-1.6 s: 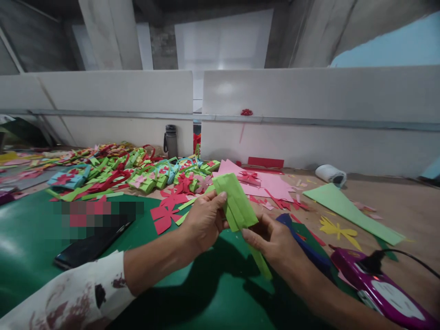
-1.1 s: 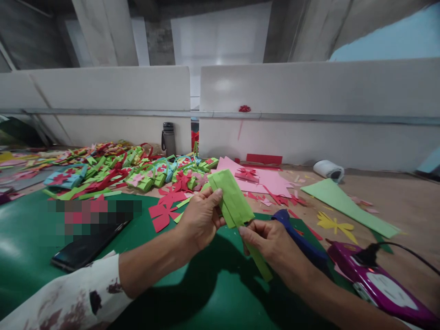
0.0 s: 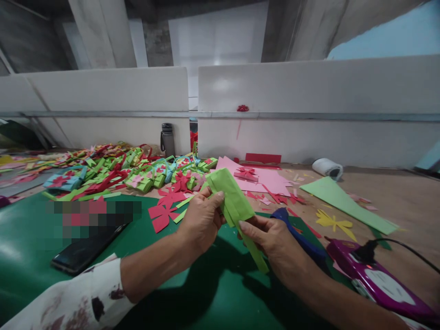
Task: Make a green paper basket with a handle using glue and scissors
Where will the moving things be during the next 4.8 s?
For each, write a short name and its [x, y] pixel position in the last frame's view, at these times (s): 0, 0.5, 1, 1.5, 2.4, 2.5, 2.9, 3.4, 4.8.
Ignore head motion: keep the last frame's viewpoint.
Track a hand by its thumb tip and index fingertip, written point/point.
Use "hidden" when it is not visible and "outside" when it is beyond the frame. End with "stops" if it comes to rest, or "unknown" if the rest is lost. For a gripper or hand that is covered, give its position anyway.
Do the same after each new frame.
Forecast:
green paper basket: [230, 198] [233, 201] [232, 204] [231, 201] [219, 173] [218, 169] [228, 183] [238, 192] [243, 212]
left hand: [229, 192]/[228, 184] [229, 193]/[230, 186] [215, 184]/[223, 185] [230, 199]/[231, 203] [232, 192]/[220, 197] [232, 187]/[220, 192] [241, 199]/[225, 202] [251, 210]/[222, 210] [250, 205]/[235, 221]
right hand: [236, 223]/[237, 231] [237, 224]/[241, 236] [236, 227]/[243, 241] [239, 225]/[246, 238] [257, 213]/[262, 223] [265, 206]/[268, 217] [254, 201]/[251, 219] [263, 215]/[252, 214] [267, 227]/[255, 222]

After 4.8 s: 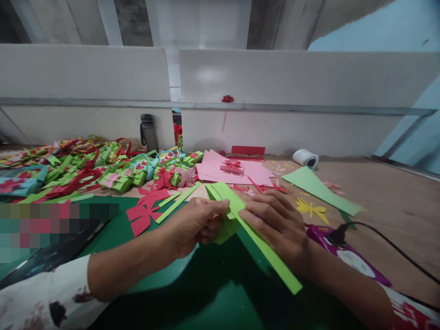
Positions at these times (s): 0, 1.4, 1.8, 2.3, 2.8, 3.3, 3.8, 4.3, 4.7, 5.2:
green paper basket: [225, 209] [210, 253] [222, 253] [231, 259] [227, 262] [229, 259] [227, 253] [224, 249] [219, 255] [219, 255]
left hand: [233, 201]/[217, 218] [246, 229]/[246, 228] [238, 225]/[247, 229] [232, 224]/[254, 227] [236, 222]/[251, 232] [235, 226]/[247, 235] [241, 226]/[246, 233] [240, 224]/[245, 230] [243, 229]/[254, 227] [232, 224]/[250, 222]
right hand: [250, 223]/[238, 218] [244, 214]/[241, 224] [253, 218]/[246, 222] [260, 233]/[245, 218] [252, 223]/[245, 223] [248, 221]/[253, 230] [250, 215]/[247, 227] [251, 215]/[246, 223] [250, 215]/[251, 230] [256, 216]/[248, 224]

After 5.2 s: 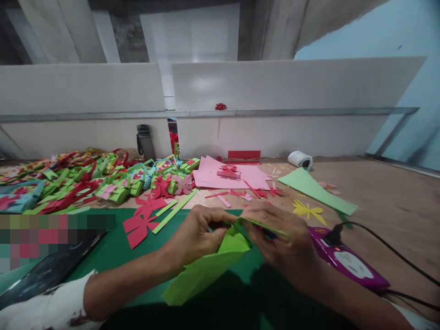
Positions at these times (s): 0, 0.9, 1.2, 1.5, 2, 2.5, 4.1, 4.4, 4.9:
green paper basket: [213, 262] [217, 255] [222, 266] [218, 264] [207, 253] [197, 264] [191, 236] [192, 234] [197, 230]
left hand: [226, 230]/[244, 227] [224, 225]/[248, 224] [235, 226]/[250, 234] [230, 232]/[244, 233] [247, 233]/[230, 240] [206, 250]/[214, 262] [200, 213]/[197, 211] [200, 214]/[198, 211] [204, 214]/[204, 212]
right hand: [248, 221]/[240, 229] [250, 232]/[233, 214] [246, 225]/[236, 226] [242, 221]/[245, 233] [239, 221]/[244, 234] [232, 262]/[234, 267] [266, 219]/[247, 208] [274, 224]/[249, 214] [272, 224]/[250, 212]

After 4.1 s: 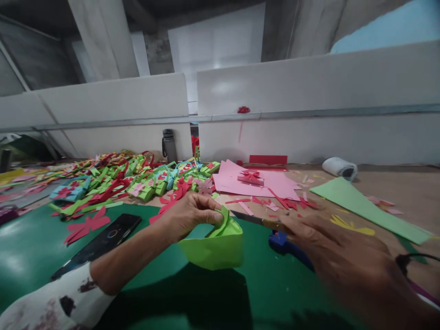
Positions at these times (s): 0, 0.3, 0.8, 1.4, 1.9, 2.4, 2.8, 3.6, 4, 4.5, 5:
green paper basket: [215, 244] [217, 242] [222, 238] [221, 242] [221, 229] [222, 232] [227, 245] [220, 270] [207, 275] [215, 243] [228, 253]
scissors with gold handles: [263, 222] [264, 228] [264, 228] [265, 225] [268, 231] [267, 231] [265, 230] [262, 231] [253, 225] [244, 220] [237, 216]
left hand: [225, 221]/[222, 218] [225, 222]/[222, 218] [229, 223]/[229, 220] [229, 216]/[227, 215] [224, 212]/[224, 212] [227, 216]/[228, 216] [233, 222]/[231, 223] [241, 237]/[229, 235] [235, 240]/[226, 236] [227, 213]/[226, 218] [227, 216]/[235, 219]
right hand: [302, 237]/[278, 222] [314, 245]/[281, 228] [311, 244]/[282, 227] [317, 250]/[283, 226] [322, 261]/[287, 234] [325, 260]/[286, 232] [321, 258]/[283, 229] [313, 258]/[284, 229] unknown

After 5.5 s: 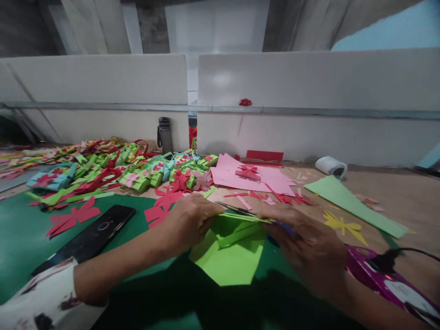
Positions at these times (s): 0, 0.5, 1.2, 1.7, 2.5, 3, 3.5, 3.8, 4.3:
green paper basket: [230, 247] [227, 209] [240, 238] [240, 246] [244, 247] [240, 254] [239, 259] stops
left hand: [217, 213]/[227, 216] [208, 197]/[223, 189] [216, 205]/[225, 198] [219, 216]/[238, 203] [230, 219]/[241, 192] [230, 219]/[250, 205] [236, 225]/[245, 222] [231, 224]/[246, 217] [236, 225]/[247, 221]
right hand: [268, 220]/[260, 218] [296, 230]/[274, 195] [287, 249]/[262, 243] [282, 263]/[258, 252] [280, 238]/[267, 236] [278, 239]/[263, 239] [272, 244]/[264, 239] [268, 251]/[263, 239] [277, 245]/[261, 244]

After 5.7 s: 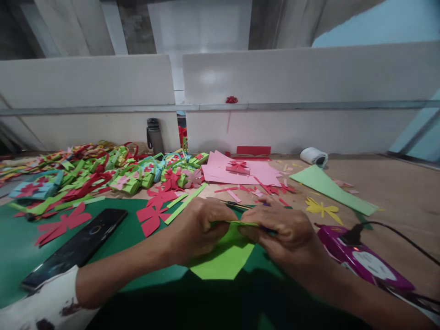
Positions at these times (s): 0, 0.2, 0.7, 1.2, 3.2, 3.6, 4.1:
green paper basket: [224, 252] [228, 244] [222, 248] [221, 248] [223, 273] [220, 263] [220, 261]
right hand: [246, 224]/[244, 237] [244, 222]/[243, 230] [248, 223]/[245, 234] [252, 225]/[241, 235] [259, 231]/[245, 239] [250, 225]/[249, 241] [251, 226]/[244, 239]

